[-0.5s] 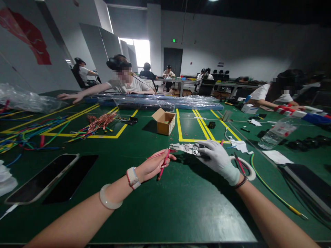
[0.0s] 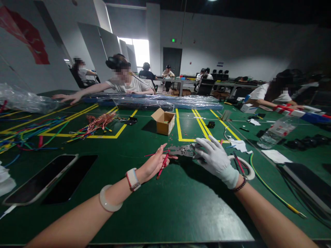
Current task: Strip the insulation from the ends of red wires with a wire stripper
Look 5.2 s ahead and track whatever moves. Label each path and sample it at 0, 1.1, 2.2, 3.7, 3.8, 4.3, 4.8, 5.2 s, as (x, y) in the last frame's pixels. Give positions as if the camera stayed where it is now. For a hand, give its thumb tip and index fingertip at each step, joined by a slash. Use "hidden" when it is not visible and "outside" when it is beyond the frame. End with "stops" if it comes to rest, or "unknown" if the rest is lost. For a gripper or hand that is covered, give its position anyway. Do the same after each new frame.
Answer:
metal wire stripper: (187, 150) (184, 154) (183, 155) (182, 156) (182, 156) (182, 157) (181, 154) (182, 148)
thick red wire: (163, 165) (167, 168) (171, 171) (174, 175) (174, 175) (176, 171) (175, 168) (172, 162)
thin red wire: (155, 154) (161, 155) (161, 153) hidden hidden hidden (163, 157) (162, 154)
left hand: (164, 146)/(169, 144) (167, 152)/(169, 155) (167, 155)/(169, 154) (171, 161)/(175, 160) (171, 161)/(175, 160) (169, 155)/(169, 160) (170, 154)/(171, 160) (170, 151)/(170, 154)
right hand: (198, 157)/(194, 151) (193, 160)/(190, 156) (193, 162)/(189, 155) (188, 164)/(189, 160) (188, 163)/(189, 160) (189, 163)/(191, 162) (190, 159)/(189, 155) (188, 154)/(188, 152)

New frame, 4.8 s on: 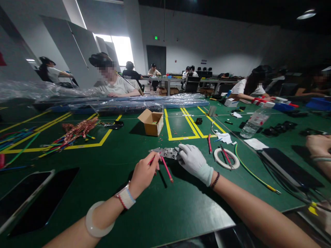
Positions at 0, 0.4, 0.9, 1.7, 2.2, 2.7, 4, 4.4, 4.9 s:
metal wire stripper: (172, 153) (172, 148) (171, 147) (177, 149) (175, 148) (176, 148) (176, 150) (184, 138) (186, 137)
thick red wire: (167, 168) (162, 163) (160, 164) (162, 170) (161, 169) (160, 167) (154, 173) stops
thin red wire: (153, 159) (151, 156) (152, 159) (159, 172) (159, 168) (158, 167) (164, 166) (161, 151) (160, 152)
left hand: (159, 155)/(162, 161) (159, 152)/(159, 155) (164, 159)/(166, 157) (169, 165)/(172, 162) (167, 164)/(170, 159) (166, 161)/(168, 158) (169, 162)/(167, 165) (164, 156)/(163, 159) (163, 156)/(165, 156)
right hand: (180, 157)/(179, 153) (178, 153)/(178, 150) (178, 152)/(177, 145) (186, 150)/(182, 146) (183, 153)/(184, 152) (181, 154)/(183, 156) (183, 151)/(182, 150) (191, 145)/(187, 136) (191, 145)/(187, 139)

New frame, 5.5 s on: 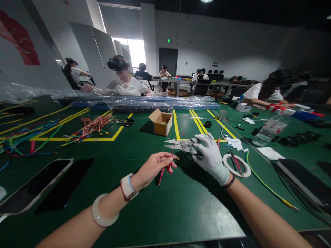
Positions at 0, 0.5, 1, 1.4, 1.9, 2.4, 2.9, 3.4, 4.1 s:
thin red wire: (172, 156) (170, 153) (170, 153) (169, 156) (172, 155) (169, 158) (170, 156) (151, 142) hidden
left hand: (175, 159)/(178, 158) (173, 156)/(175, 156) (171, 156)/(173, 157) (173, 155)/(175, 157) (175, 158)/(177, 159) (173, 158)/(174, 156) (175, 160)/(172, 158) (150, 146)/(147, 145) (170, 163)/(161, 163)
right hand: (194, 153)/(191, 145) (191, 155)/(195, 158) (191, 156)/(194, 161) (193, 154)/(190, 145) (193, 154)/(193, 155) (192, 155)/(189, 149) (191, 155)/(189, 155) (194, 152)/(192, 150) (193, 152)/(193, 155)

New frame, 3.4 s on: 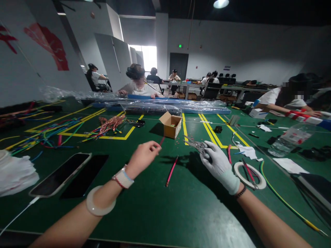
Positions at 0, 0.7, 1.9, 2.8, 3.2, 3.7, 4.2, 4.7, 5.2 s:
metal wire stripper: (201, 147) (201, 148) (212, 144) (205, 148) (203, 148) (203, 149) (201, 152) (197, 151) (196, 150)
thick red wire: (172, 171) (174, 170) (177, 152) (178, 154) (178, 151) (178, 151) (178, 153) stops
left hand: (160, 146)/(158, 145) (179, 164)/(170, 164) (177, 154)/(177, 157) (178, 157)/(179, 160) (180, 157)/(180, 158) (179, 156)/(180, 158) (179, 158)/(180, 159) (180, 159)/(180, 161) (181, 160)/(180, 162)
right hand: (204, 155)/(202, 153) (202, 155)/(203, 158) (208, 149)/(212, 155) (211, 154)/(208, 145) (205, 155)/(207, 155) (203, 156)/(205, 156) (201, 159)/(209, 164) (200, 158)/(200, 158) (199, 159)/(199, 157)

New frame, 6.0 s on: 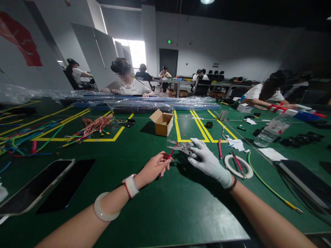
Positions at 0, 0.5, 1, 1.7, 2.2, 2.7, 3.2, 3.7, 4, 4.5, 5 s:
metal wire stripper: (187, 148) (187, 149) (188, 151) (189, 152) (181, 152) (180, 154) (178, 156) (179, 157) (181, 157) (181, 157) (189, 151)
thick red wire: (170, 156) (171, 156) (171, 156) (171, 156) (165, 151) (164, 149) (165, 148) (165, 149) (165, 148) (163, 145) (157, 141)
left hand: (173, 160)/(171, 161) (172, 161)/(172, 162) (173, 161)/(172, 163) (171, 161)/(174, 164) (165, 155)/(168, 159) (165, 152)/(168, 155) (166, 151)/(168, 153) (164, 152)/(165, 156) (163, 151)/(165, 154) (161, 149)/(163, 152) (157, 145)/(159, 146)
right hand: (191, 159)/(188, 155) (192, 159)/(190, 157) (194, 158)/(187, 149) (190, 157)/(189, 156) (178, 167)/(185, 169) (180, 167)/(178, 169) (179, 167)/(168, 166) (181, 168)/(167, 167) (185, 169)/(173, 168) (191, 171)/(171, 166) (192, 166)/(182, 154)

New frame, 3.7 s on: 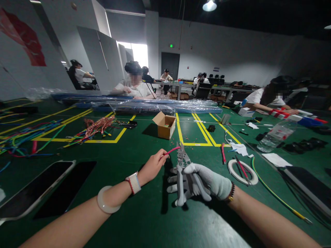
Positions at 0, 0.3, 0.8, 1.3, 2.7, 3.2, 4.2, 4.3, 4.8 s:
metal wire stripper: (184, 161) (186, 162) (186, 161) (195, 155) (191, 157) stops
thick red wire: (169, 152) (169, 151) (167, 149) (161, 144) (173, 160) stops
left hand: (168, 156)/(168, 159) (167, 155)/(169, 157) (165, 152)/(167, 156) (161, 148)/(163, 149) (171, 164)/(172, 165) stops
right hand: (187, 173)/(172, 171) (190, 174)/(177, 173) (198, 177)/(176, 170) (198, 171)/(187, 159) (196, 162)/(193, 144) (200, 164)/(193, 143) stops

